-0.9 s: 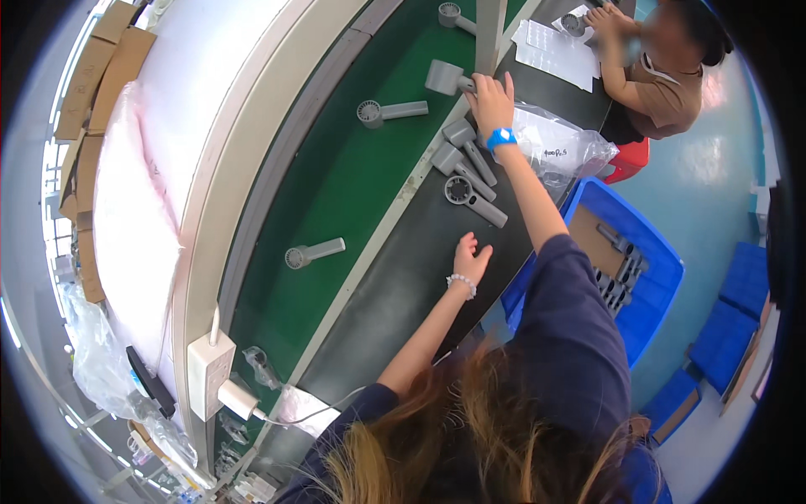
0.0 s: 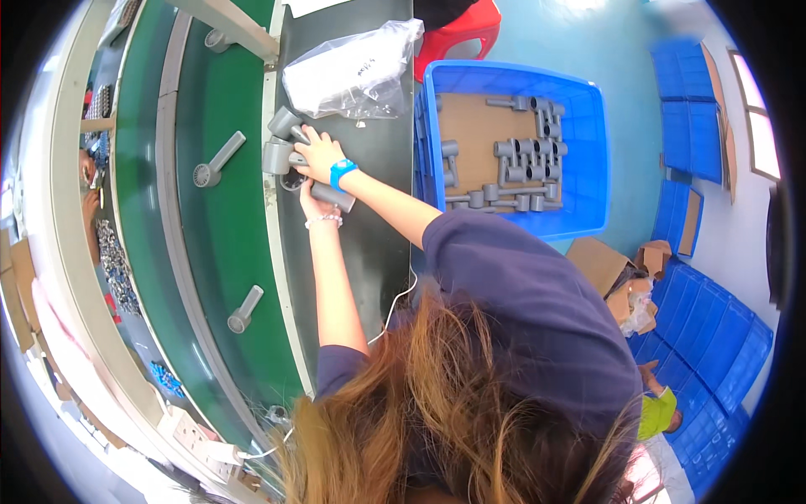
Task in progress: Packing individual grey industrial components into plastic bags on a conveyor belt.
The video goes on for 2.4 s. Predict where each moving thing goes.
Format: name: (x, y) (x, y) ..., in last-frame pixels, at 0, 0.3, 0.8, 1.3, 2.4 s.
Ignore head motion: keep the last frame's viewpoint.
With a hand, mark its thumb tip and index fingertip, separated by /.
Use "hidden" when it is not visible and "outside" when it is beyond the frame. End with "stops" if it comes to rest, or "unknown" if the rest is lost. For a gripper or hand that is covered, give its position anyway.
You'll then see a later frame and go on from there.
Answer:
grey plastic housing with handle: (320, 192) (320, 229) (402, 324) (346, 393) (347, 376)
grey plastic housing with handle: (281, 157) (292, 180) (320, 155) (406, 349) (342, 363)
pair of grey plastic housings: (288, 126) (299, 148) (310, 139) (360, 339) (328, 347)
left hand: (308, 178)/(318, 170) (326, 215)/(333, 214) (419, 332)/(401, 318) (358, 393)/(356, 396) (369, 387)/(367, 385)
right hand: (299, 170)/(296, 151) (307, 193)/(312, 174) (321, 178)/(329, 156) (395, 370)/(380, 344) (353, 366)/(351, 354)

